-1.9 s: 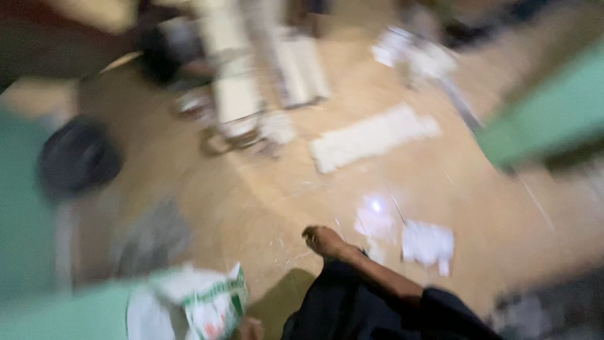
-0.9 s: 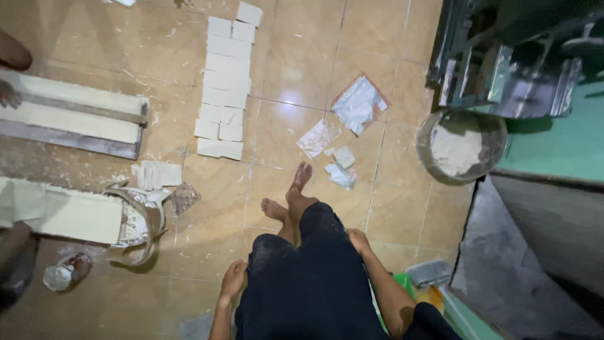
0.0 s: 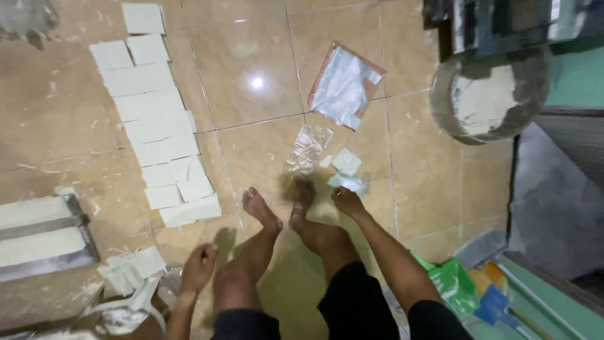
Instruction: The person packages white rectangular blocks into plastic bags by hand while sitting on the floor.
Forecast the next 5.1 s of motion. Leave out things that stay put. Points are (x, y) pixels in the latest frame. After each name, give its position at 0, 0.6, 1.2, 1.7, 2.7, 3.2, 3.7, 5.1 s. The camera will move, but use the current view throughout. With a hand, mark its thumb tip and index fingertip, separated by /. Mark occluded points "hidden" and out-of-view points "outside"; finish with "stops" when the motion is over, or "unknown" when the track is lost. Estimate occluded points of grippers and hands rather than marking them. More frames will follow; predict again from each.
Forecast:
clear plastic bag: (309, 148) (309, 148) (304, 181) (302, 141) (267, 151) stops
white block tied in plastic: (346, 161) (346, 161) hidden hidden (342, 180) (315, 158) (304, 155) (264, 129)
left hand: (214, 253)/(216, 256) (263, 181)/(257, 174) (272, 173)/(272, 150) (285, 205)/(294, 186) (259, 131)/(253, 118) (253, 131)/(248, 117) (278, 151)/(278, 130) (262, 123)/(257, 116)
right hand: (334, 201)/(334, 202) (333, 199)/(329, 190) (317, 190)/(313, 173) (329, 128)/(331, 119) (336, 194)/(357, 170) (312, 153)/(337, 136) (300, 158)/(316, 155) (331, 209)/(345, 195)

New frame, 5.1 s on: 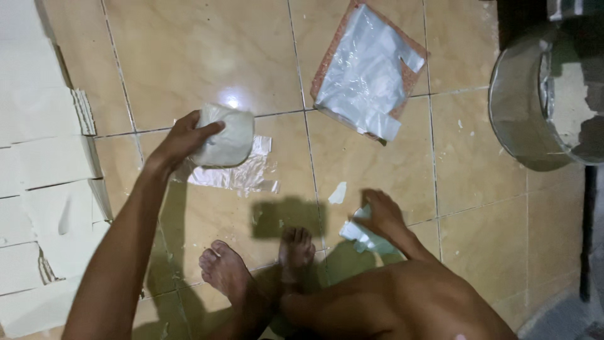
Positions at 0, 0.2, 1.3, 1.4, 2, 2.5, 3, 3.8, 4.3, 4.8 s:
clear plastic bag: (231, 171) (231, 171) (231, 171) (231, 171) (231, 171) (231, 171) (231, 171) (206, 284) hidden outside
white block tied in plastic: (225, 136) (213, 144) (229, 155) (231, 155) (259, 132) (208, 134) (216, 85) (237, 73) stops
bunch of folded plastic bags: (366, 234) (363, 224) (299, 175) (297, 169) (301, 163) (294, 144) (289, 102) (319, 126) outside outside
left hand: (229, 131)/(221, 123) (218, 140)/(207, 130) (220, 166)/(211, 142) (223, 164)/(215, 140) (254, 137)/(246, 124) (194, 139)/(193, 123) (205, 89)/(191, 89) (222, 194)/(225, 208) outside outside
right hand: (350, 223)/(362, 199) (356, 244)/(383, 213) (289, 177)/(285, 161) (282, 169)/(280, 155) (291, 164)/(289, 154) (289, 144)/(288, 137) (289, 101)/(285, 93) (320, 109)/(318, 101) (336, 285)/(318, 235) (336, 242)/(337, 229)

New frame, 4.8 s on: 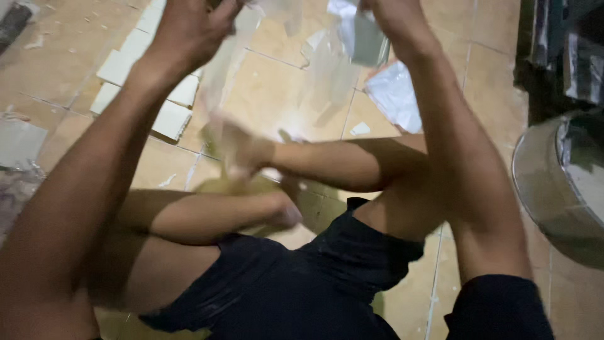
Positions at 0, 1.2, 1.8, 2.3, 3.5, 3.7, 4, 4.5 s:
clear plastic bag: (234, 47) (243, 105) (246, 126) outside (209, 53) (215, 61) (218, 84) (208, 75)
bunch of folded plastic bags: (357, 33) (232, 93) stops
left hand: outside/(246, 3) (255, 134)/(253, 126) (171, 62)/(152, 51) (214, 60)/(219, 34) (235, 94)/(234, 93) (234, 93)/(235, 96) (249, 107)/(241, 116) (224, 94)/(223, 95)
right hand: (365, 15)/(369, 4) (270, 133)/(274, 131) (282, 128)/(285, 133) (222, 64)/(206, 41) (263, 105)/(265, 102) (257, 120)/(264, 118) (254, 118)/(262, 114) (260, 123)/(266, 115)

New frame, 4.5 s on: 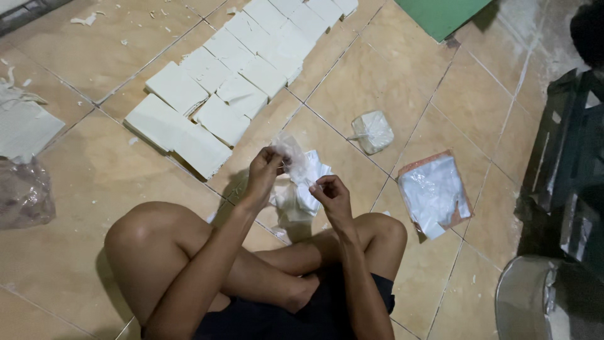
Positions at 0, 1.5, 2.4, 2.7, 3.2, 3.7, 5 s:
clear plastic bag: (294, 165) (277, 163) (268, 167) (267, 166) (268, 169) (275, 166) (288, 169)
stack of white square sheets: (205, 154) (205, 154) (204, 148) (204, 149) (207, 146) (220, 149) (309, 208)
left hand: (286, 160)/(284, 161) (215, 157)/(175, 172) (203, 151)/(191, 165) (202, 150)/(188, 161) (206, 146)/(189, 159) (222, 145)/(200, 147) (290, 183)/(289, 179)
right hand: (310, 193)/(318, 186) (284, 187)/(283, 185) (281, 198)/(280, 194) (292, 186)/(290, 184) (302, 178)/(299, 176) (312, 170)/(316, 151) (317, 203)/(302, 214)

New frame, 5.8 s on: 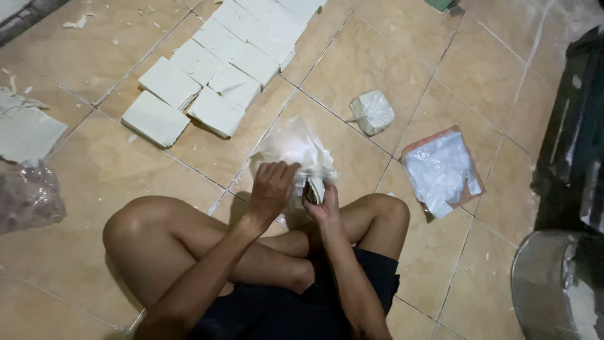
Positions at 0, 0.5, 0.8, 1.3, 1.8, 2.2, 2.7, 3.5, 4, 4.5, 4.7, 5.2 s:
clear plastic bag: (293, 153) (298, 161) (318, 161) (294, 162) (274, 182) (274, 184) (279, 180) (279, 179) stops
stack of white square sheets: (316, 188) (316, 170) (324, 158) (293, 159) (273, 172) (273, 174) (276, 174) (273, 174) stops
left hand: (296, 184)/(301, 173) (319, 201)/(323, 193) (307, 201)/(308, 187) (305, 201)/(310, 199) (259, 213)/(254, 216) (258, 214)/(256, 213) (260, 213)/(255, 212) (290, 183)/(294, 191) (284, 173)/(291, 184) (286, 184)/(290, 174) (285, 181)/(283, 173) (292, 178)/(289, 176)
right hand: (318, 181)/(313, 178) (321, 181)/(320, 178) (327, 163)/(326, 157) (300, 164)/(308, 166) (298, 197)/(295, 198) (285, 221)/(309, 192) (318, 199)/(321, 205) (302, 184)/(299, 193) (306, 182)/(298, 182) (303, 179)/(310, 169) (296, 179)/(301, 174) (290, 185)/(292, 181)

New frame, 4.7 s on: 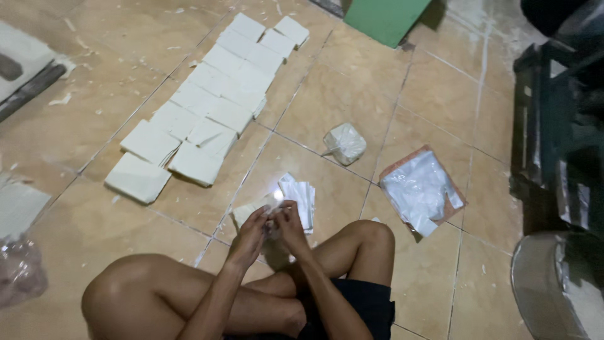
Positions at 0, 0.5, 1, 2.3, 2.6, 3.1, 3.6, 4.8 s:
left hand: (266, 220)/(265, 212) (271, 216)/(270, 215) (275, 218)/(277, 213) (278, 221)/(279, 224) (273, 222)/(275, 221) (270, 237)/(268, 243) (271, 245)/(267, 252) (267, 229)/(272, 225)
right hand: (278, 216)/(282, 211) (274, 223)/(275, 219) (277, 215)/(276, 214) (277, 221)/(275, 223) (280, 224)/(280, 223) (280, 213)/(279, 216) (288, 205)/(286, 207) (261, 214)/(261, 216)

